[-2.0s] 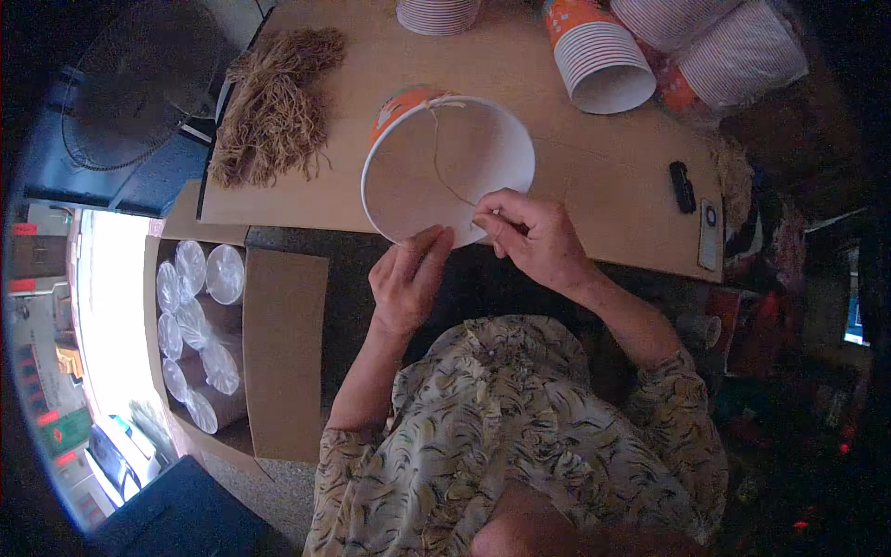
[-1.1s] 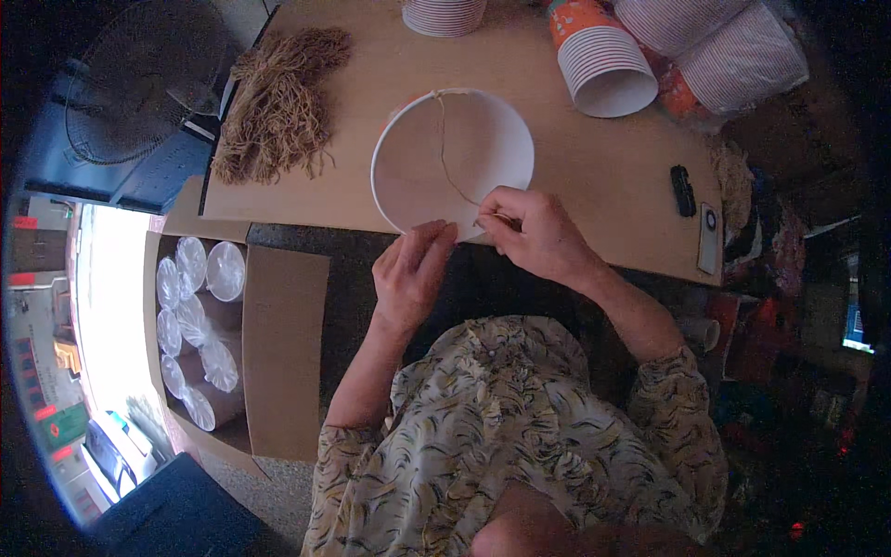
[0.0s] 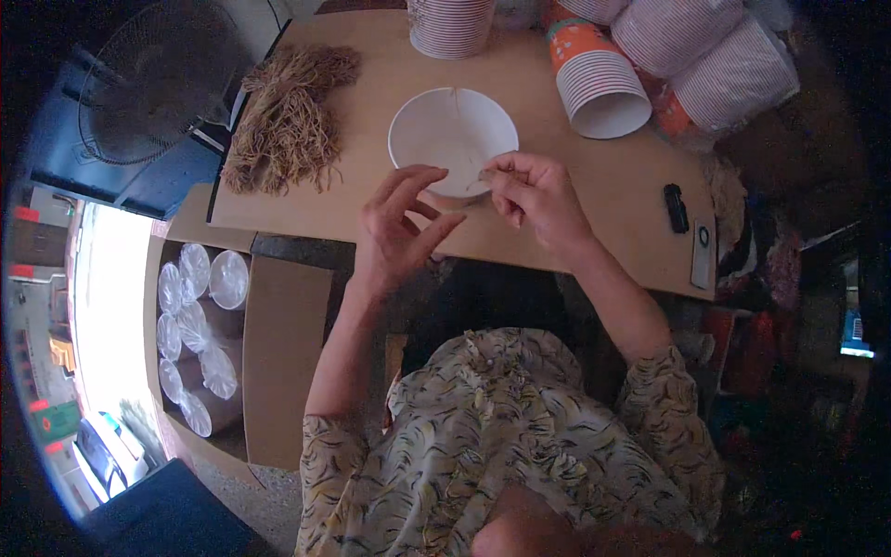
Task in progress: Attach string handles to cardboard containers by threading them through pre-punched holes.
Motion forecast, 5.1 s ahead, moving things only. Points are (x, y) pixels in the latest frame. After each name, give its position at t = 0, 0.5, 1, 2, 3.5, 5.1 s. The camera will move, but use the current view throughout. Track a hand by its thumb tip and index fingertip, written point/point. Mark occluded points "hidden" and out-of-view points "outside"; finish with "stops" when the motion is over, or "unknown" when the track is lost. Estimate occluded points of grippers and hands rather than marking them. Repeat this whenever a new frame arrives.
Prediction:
orange and white paper bucket: (452, 143) (453, 146) (455, 144) (452, 180) (467, 155) (432, 141)
piece of brown twine: (464, 153) (490, 189) (465, 152) (450, 172) (473, 165) (443, 164)
left hand: (458, 218)/(448, 175) (472, 245)/(475, 241) (447, 211)/(444, 190) (446, 253)/(446, 238) (449, 226)/(448, 215) (458, 195)/(459, 157)
right hand: (491, 175)/(486, 184) (495, 232)/(492, 233) (494, 187)/(492, 193) (473, 218)/(483, 225) (473, 217)/(477, 216) (460, 210)/(469, 201)

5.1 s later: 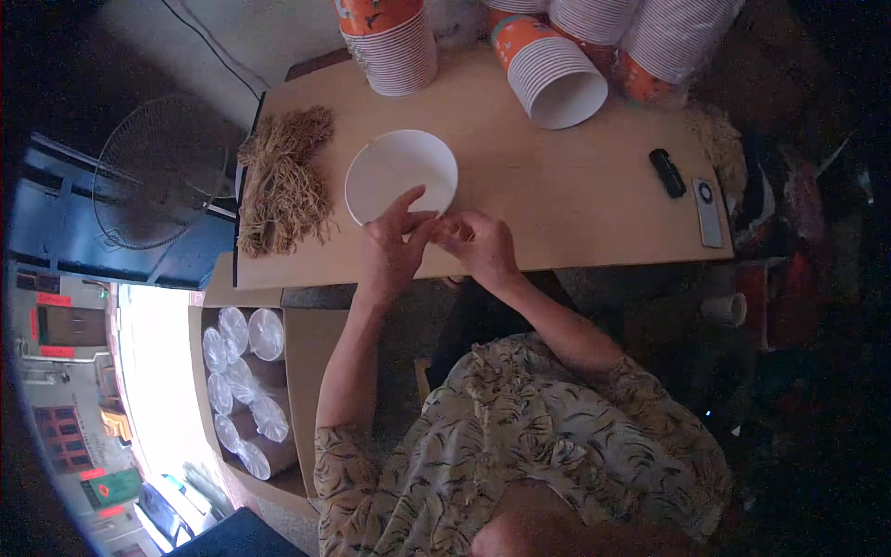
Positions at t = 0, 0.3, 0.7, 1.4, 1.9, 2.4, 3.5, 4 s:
orange and white paper bucket: (401, 180) (404, 179) (410, 185) (414, 190) (428, 194) (431, 188) (427, 191) (438, 191)
piece of brown twine: (415, 198) (409, 187) (426, 211) (422, 211) (442, 207) (440, 199) stops
left hand: (433, 222)/(425, 189) (433, 221)/(426, 192) (433, 217)/(431, 199) (435, 238)/(426, 237) (437, 246)/(438, 243) (440, 218)/(438, 209) (415, 209)/(424, 210) (425, 214)/(426, 207)
right hand: (442, 234)/(450, 224) (438, 229)/(442, 216) (467, 242)/(472, 234) (464, 238)/(467, 228) (462, 224)/(461, 217) (449, 199)/(453, 199) (447, 190)/(451, 192) (436, 191)/(439, 194)

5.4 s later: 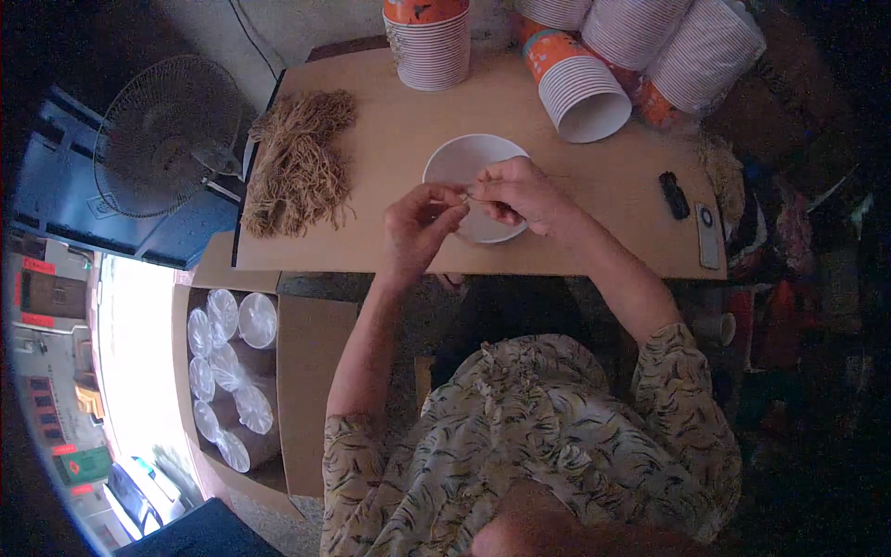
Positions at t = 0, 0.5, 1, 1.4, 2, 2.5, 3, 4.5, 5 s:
orange and white paper bucket: (479, 187) (479, 188) (482, 188) (483, 188) (484, 190) (486, 190) (487, 193) (495, 208) (494, 210)
right hand: (473, 188)/(478, 198) (485, 204)/(482, 195) stops

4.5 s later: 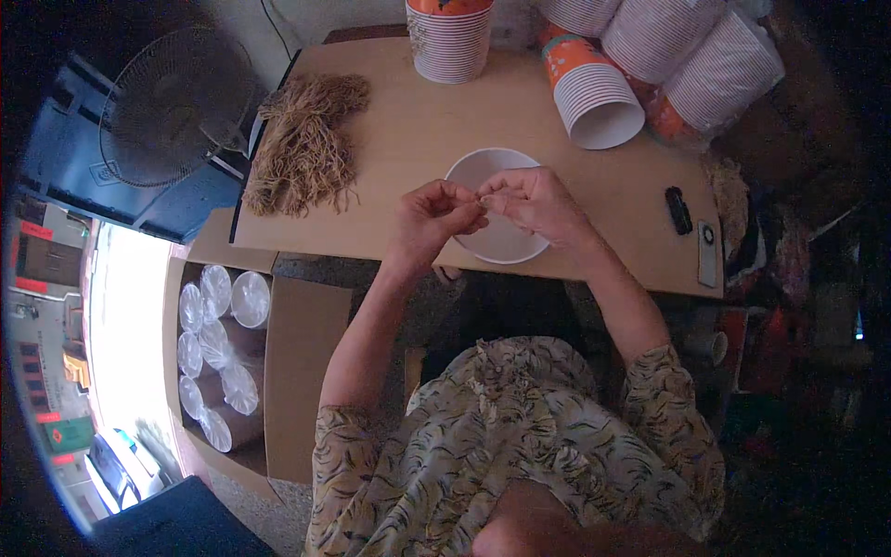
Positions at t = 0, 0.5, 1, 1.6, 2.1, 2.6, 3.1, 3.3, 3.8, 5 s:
orange and white paper bucket: (501, 205) (500, 208) (503, 206) (504, 205) (507, 203) (504, 199) (490, 174) (494, 167) (511, 32) outside
piece of brown twine: (484, 199) (487, 203) (485, 202) (486, 192) (493, 185) (530, 174) hidden hidden hidden hidden
left hand: (475, 205)/(471, 200) (474, 207)/(470, 207) (474, 206)/(469, 205) (471, 202)/(476, 197) (477, 194)/(485, 191) (462, 212)/(461, 207) (474, 226)/(476, 213) (431, 170)/(439, 168) (414, 57)/(423, 54) (398, 68)/(401, 69)
right hand: (487, 200)/(482, 199) (490, 199)/(491, 205) (488, 198)/(482, 201) (497, 182)/(490, 181) (496, 177)/(490, 175) (531, 172)/(525, 175) (522, 135)/(512, 132) (535, 100)/(525, 50) (560, 94)/outside outside

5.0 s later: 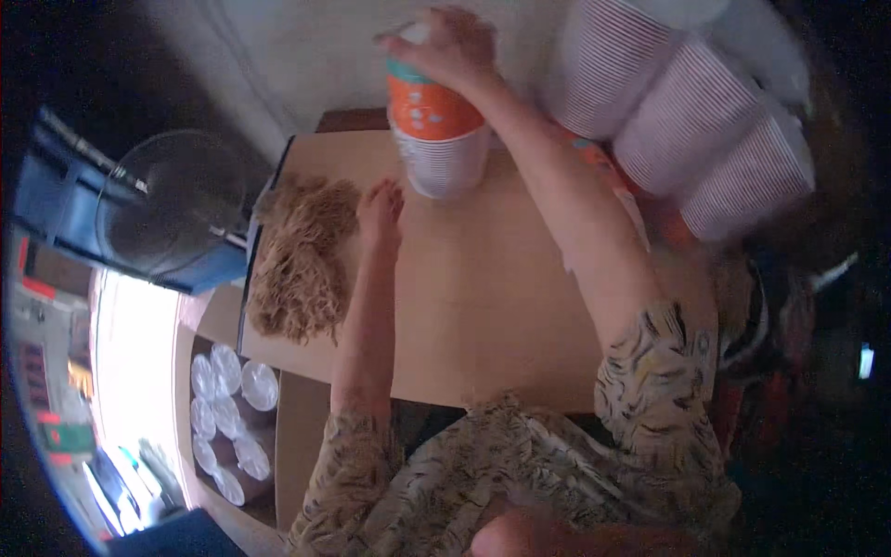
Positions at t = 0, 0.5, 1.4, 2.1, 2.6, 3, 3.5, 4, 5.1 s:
orange and white paper bucket: (434, 89) (431, 109) stops
orange and white paper bucket: hidden (599, 248) (586, 288) (512, 341) (505, 339) (498, 348) (494, 344) (490, 346) (466, 333)
left hand: (385, 180)/(389, 180) (554, 269)/(548, 262) (543, 281)/(538, 260) (452, 341)/(467, 338) (453, 364)/(462, 349) (492, 391)/(496, 382) (459, 315)/(456, 294) (472, 306)/(474, 295) (421, 301)/(433, 288)
right hand: (381, 49)/(427, 17) (640, 244)/(644, 235) (619, 291)/(628, 273) (519, 392)/(548, 311) (509, 372)/(541, 298) (507, 395)/(544, 309) (506, 398)/(535, 317) (502, 401)/(530, 319) (464, 389)/(500, 327)

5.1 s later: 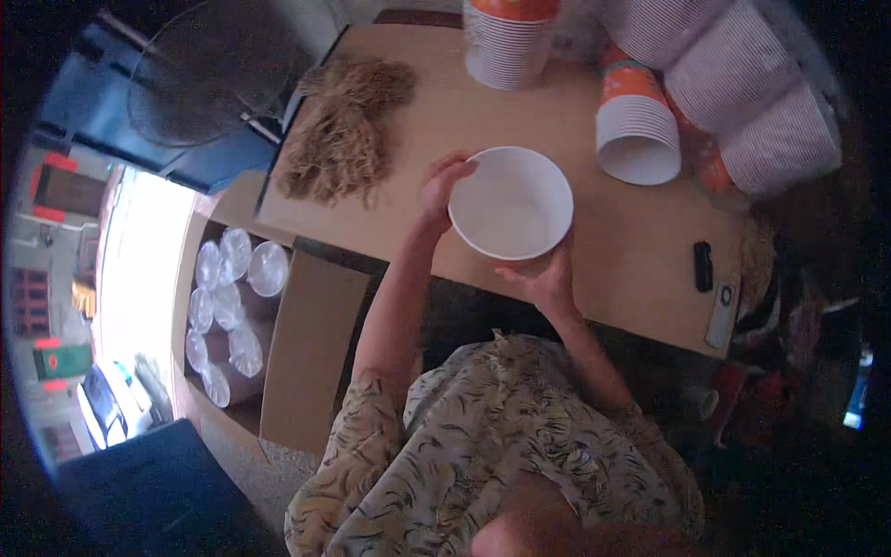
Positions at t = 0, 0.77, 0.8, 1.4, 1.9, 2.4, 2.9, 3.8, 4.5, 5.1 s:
orange and white paper bucket: (511, 205) (491, 190) (491, 190) (491, 190) (491, 190) (491, 190) (491, 190) (491, 190) (496, 232) (498, 234)
piece of brown twine: hidden hidden hidden (490, 297) (520, 317) (525, 321) (517, 312) (548, 324) (514, 315) (514, 317)
left hand: (470, 165)/(482, 158) (368, 189)/(369, 194) (366, 193)/(368, 197) (479, 316)/(478, 310) (497, 315)/(496, 316) (517, 310)/(510, 310) (511, 308)/(510, 309) (468, 259)/(468, 235) (471, 298)/(480, 285) (475, 301)/(483, 288)
right hand: (497, 270)/(544, 208) (498, 281)/(514, 250) (497, 283)/(508, 254) (492, 314)/(495, 310) (538, 320)/(540, 322) (534, 312)/(527, 306) (529, 313)/(530, 311) (551, 274)/(548, 275) (511, 277)/(513, 278) (513, 279)/(514, 283)

